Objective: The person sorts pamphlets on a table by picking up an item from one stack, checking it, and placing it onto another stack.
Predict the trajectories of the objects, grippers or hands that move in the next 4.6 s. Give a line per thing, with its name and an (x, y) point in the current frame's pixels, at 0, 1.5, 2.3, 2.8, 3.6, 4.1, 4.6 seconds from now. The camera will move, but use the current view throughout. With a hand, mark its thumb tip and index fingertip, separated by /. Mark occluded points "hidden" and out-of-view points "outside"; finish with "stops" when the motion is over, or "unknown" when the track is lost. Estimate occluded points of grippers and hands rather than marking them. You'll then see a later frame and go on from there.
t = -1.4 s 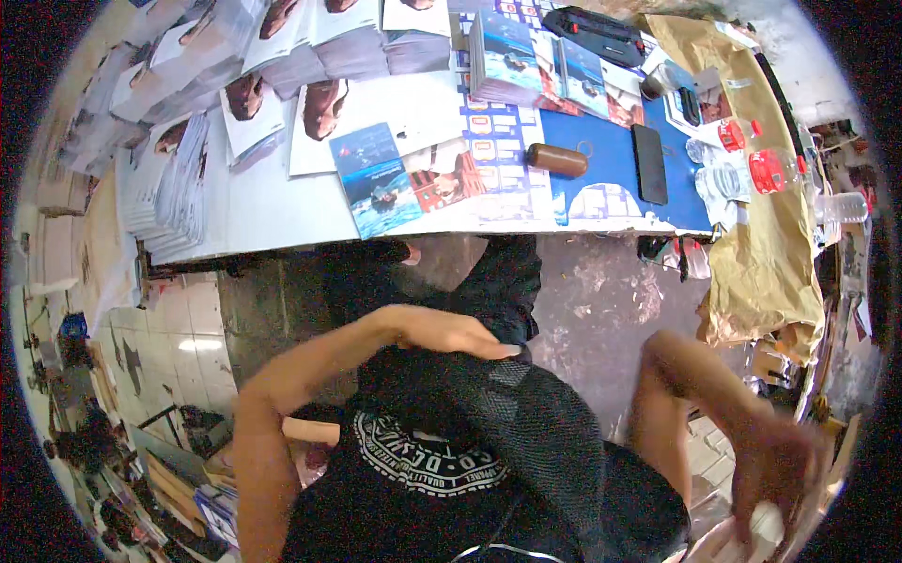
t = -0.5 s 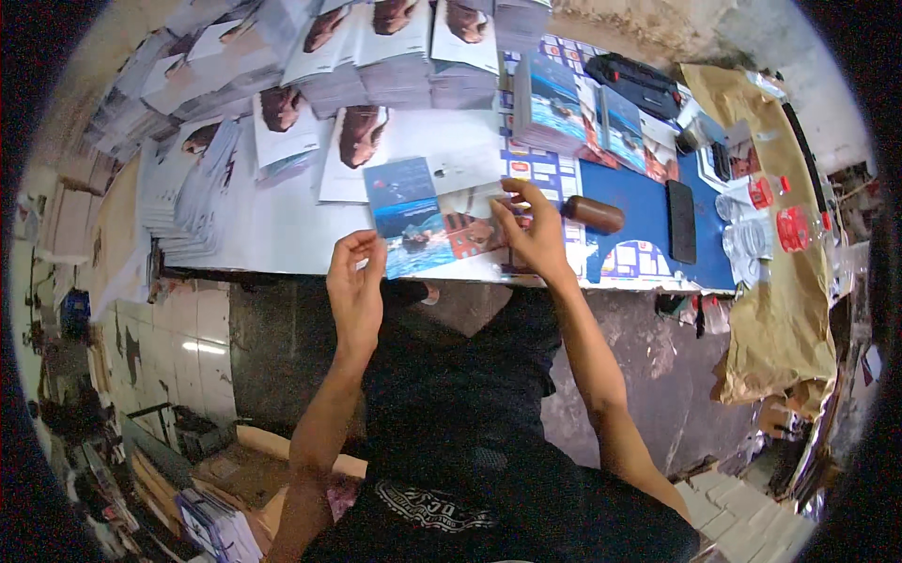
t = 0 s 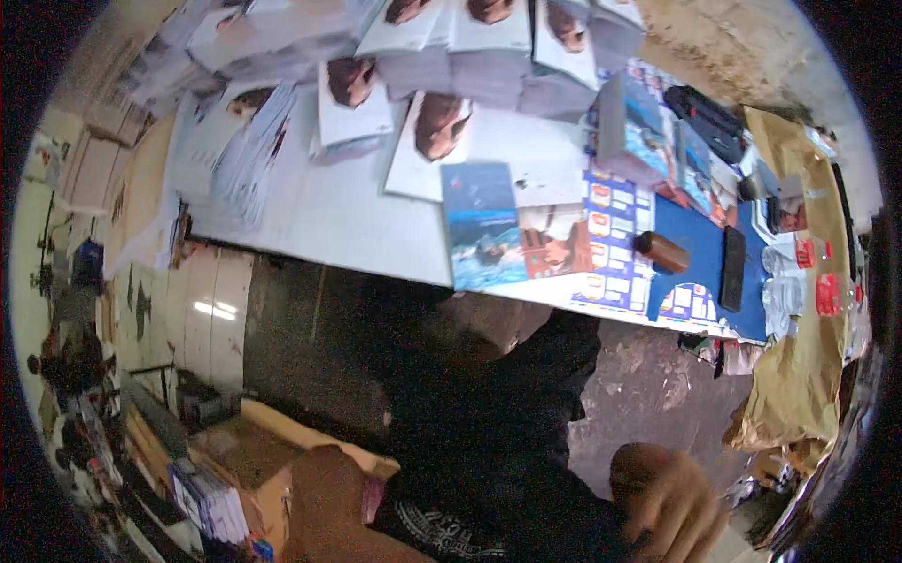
folded pamphlet with portrait cover and blue inside: (514, 225) (514, 225) (502, 224) (498, 306) (564, 225) (554, 238) (532, 227)
left hand: outside (524, 533)/(595, 479) (509, 460)/(518, 449) (470, 309)/(470, 296) (504, 230)/(493, 206) (491, 258)/(478, 228) (499, 254)/(485, 228)
right hand: (690, 549)/(662, 549) (723, 372)/(717, 340) (489, 173)/(499, 151) (552, 275)/(590, 226) (603, 260)/(611, 241) (611, 241)/(595, 228) (529, 250)/(548, 208)

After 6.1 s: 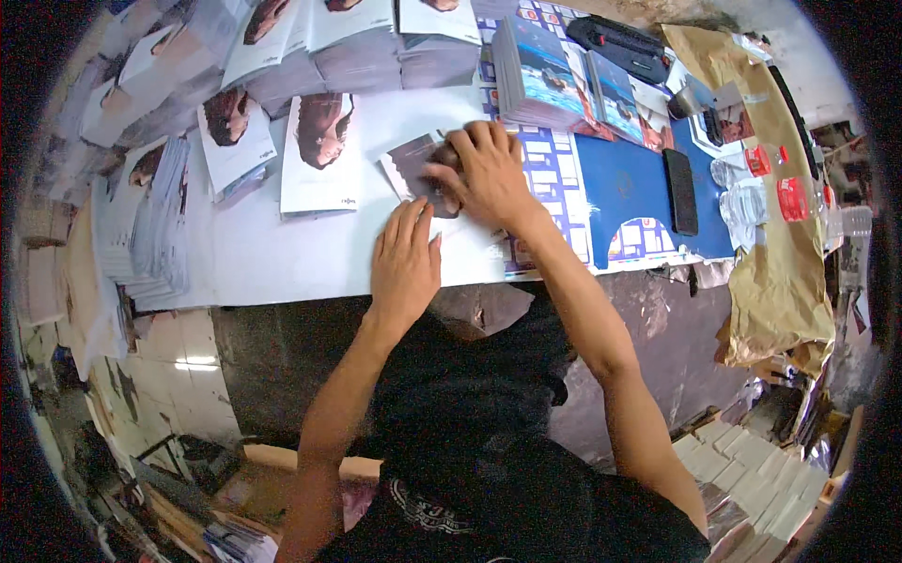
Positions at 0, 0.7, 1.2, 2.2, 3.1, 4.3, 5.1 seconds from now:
folded pamphlet with portrait cover and blue inside: (437, 197) (445, 200) (410, 262) (363, 131) stops
brown cylindrical pressing tool: (462, 155) (520, 256) (573, 188) (583, 188) stops
left hand: (436, 238)/(428, 202) (444, 228)/(436, 192) (394, 317)/(411, 296) (336, 339)/(340, 322) (467, 440)/(492, 420) (480, 466)/(499, 449) (473, 464)/(520, 444)
right hand: (430, 172)/(454, 138) (500, 267)/(508, 234) (554, 186)/(582, 160) (582, 186)/(599, 171) (582, 186)/(598, 171) outside (692, 221)/(695, 214)

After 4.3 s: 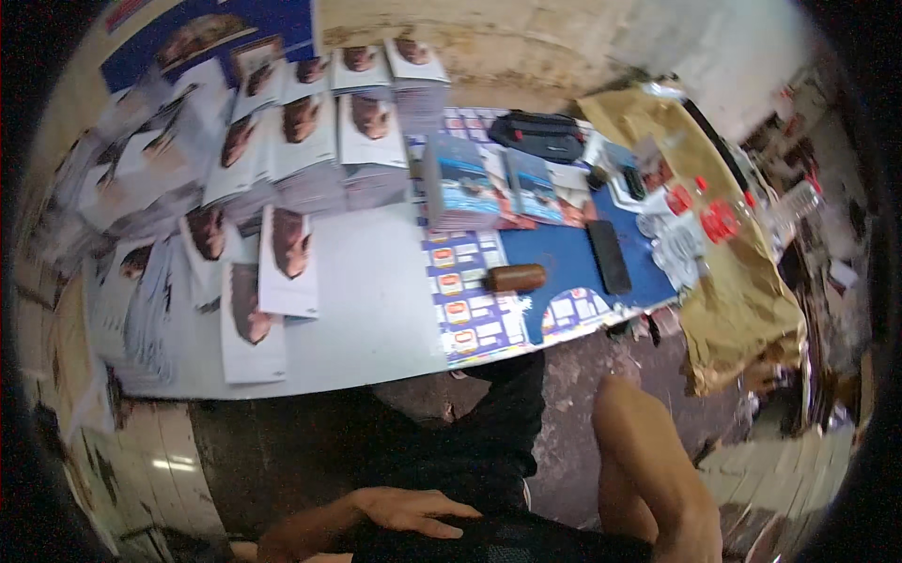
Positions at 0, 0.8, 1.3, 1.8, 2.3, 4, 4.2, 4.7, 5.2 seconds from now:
white cloth: (685, 273) (685, 273) (680, 274) (703, 266) (741, 254) (787, 327) (798, 315) (689, 311) (667, 309)
left hand: (453, 530)/(474, 517) (435, 519)/(481, 502) (484, 472)/(486, 473) (470, 471)/(476, 472) (487, 469)/(492, 472) (680, 365)/(682, 338) (717, 352)/(723, 314) (693, 287)/(694, 280) (674, 285)/(675, 278)

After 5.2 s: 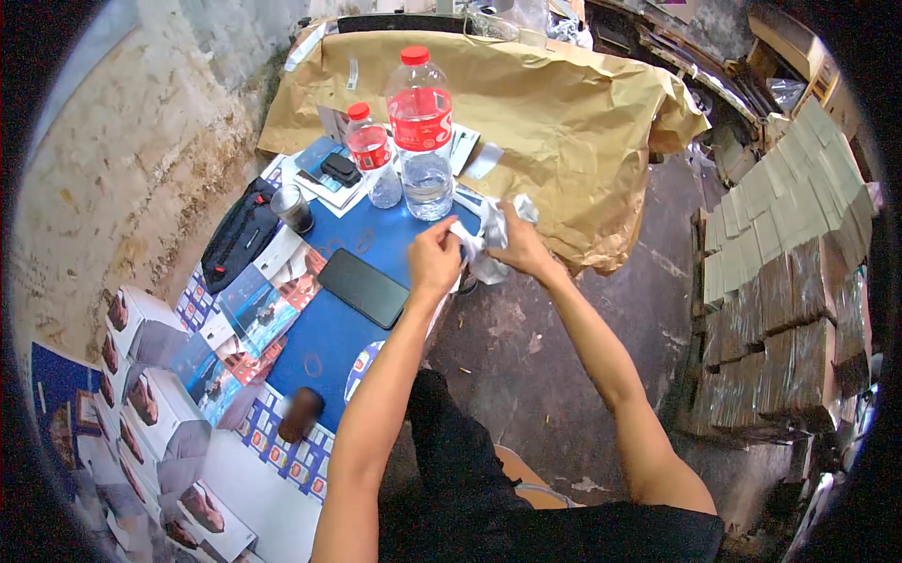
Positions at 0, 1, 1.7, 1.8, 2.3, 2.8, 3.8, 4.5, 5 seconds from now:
folded pamphlet with portrait cover and blue inside: (190, 543) (190, 543) (190, 543) (190, 543) outside outside (193, 558) stops
white cloth: (489, 236) (491, 166) stops
left hand: (456, 227)/(454, 213) (410, 549)/(440, 536) outside/(430, 551) outside/(381, 554) (279, 528)/(239, 504) outside (225, 542)/(206, 537) (216, 547)/(205, 552) outside
right hand: (485, 250)/(498, 196) (450, 292)/(454, 290) (317, 425)/(326, 427) (319, 422)/(324, 423) (346, 460)/(349, 459) (328, 522)/(335, 518) (240, 515)/(215, 478) (253, 509)/(246, 479) (226, 464)/(202, 425)

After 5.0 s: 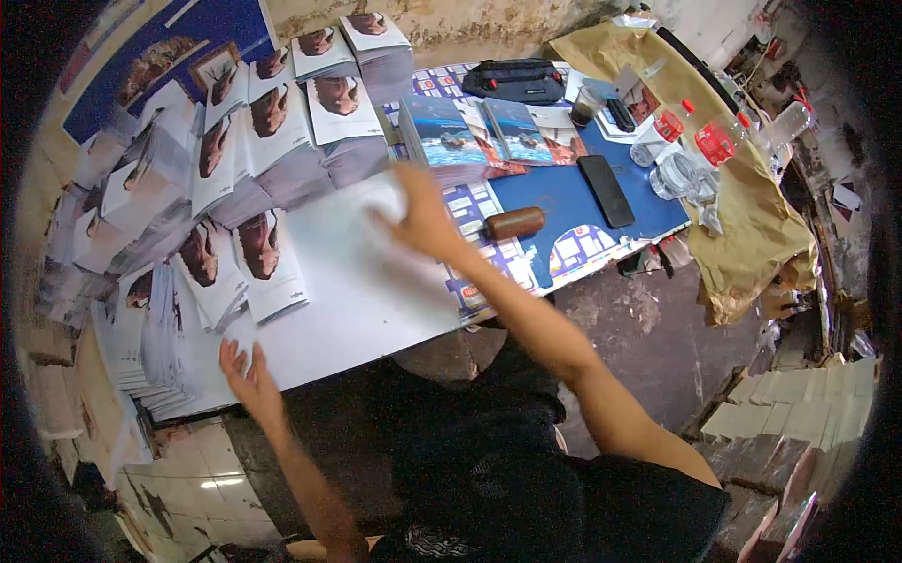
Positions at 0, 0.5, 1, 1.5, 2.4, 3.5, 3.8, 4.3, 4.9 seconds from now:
folded pamphlet with portrait cover and blue inside: (457, 132) (438, 136) (375, 295) (415, 288) (394, 284) (398, 280) (397, 281) (396, 282) (284, 274)
brown cylindrical pressing tool: (514, 224) (514, 224) (514, 224) (514, 224) (514, 224) (463, 277) (399, 227) (473, 309) (523, 217)
left hand: (256, 343)/(225, 333) (298, 372)/(283, 351) (355, 293)/(343, 274) (363, 328)/(341, 306) (379, 313)/(359, 291) (400, 313)/(394, 291) (401, 312)/(394, 290) (403, 309)/(392, 284) (292, 335)/(301, 303)
right hand: (370, 211)/(392, 158) (421, 179)/(419, 150) (449, 326)/(478, 253) (474, 255)/(444, 271) (412, 303)/(401, 263) (446, 297)/(450, 260) (377, 237)/(386, 211) (458, 331)/(458, 304) (499, 221)/(523, 191)

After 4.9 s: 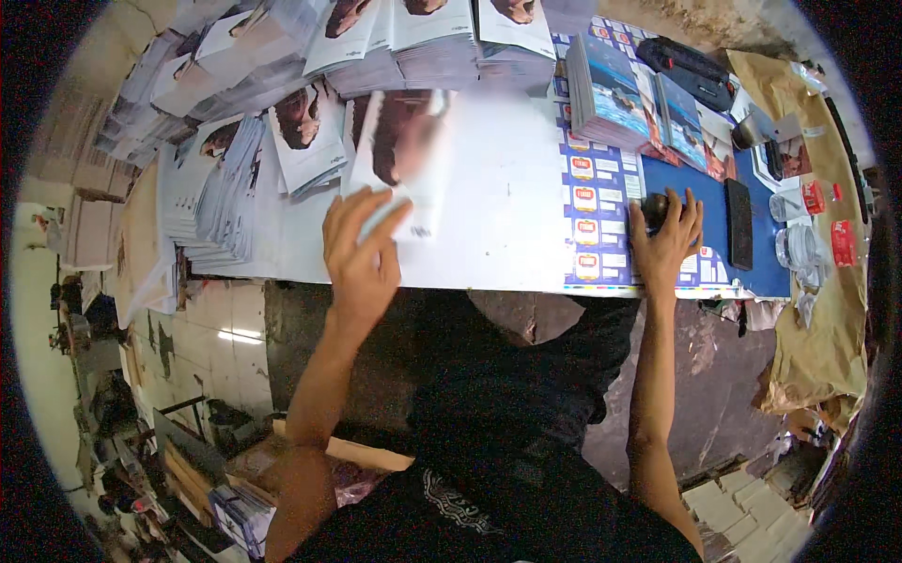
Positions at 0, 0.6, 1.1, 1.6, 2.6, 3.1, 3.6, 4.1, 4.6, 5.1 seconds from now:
folded pamphlet with portrait cover and blue inside: (402, 162) (370, 154) stops
folded pamphlet with portrait cover and blue inside: (624, 89) (619, 89) (508, 209) (517, 241) (505, 223) stops
left hand: (383, 230)/(408, 199) (470, 291)/(463, 239) (480, 214)/(476, 194) (407, 249)/(408, 256) (460, 243)/(458, 236) (475, 240)/(471, 231) (476, 243)/(472, 238) (488, 244)/(488, 249) (489, 244)/(495, 226) (493, 257)/(499, 235)
right hand: (637, 204)/(671, 185) (587, 134)/(595, 98) (518, 289)/(553, 232) (628, 234)/(578, 233) (514, 250)/(516, 208) (514, 251)/(516, 205) (515, 249)/(517, 207) (514, 249)/(516, 207) (508, 250)/(513, 207) (644, 206)/(668, 195)

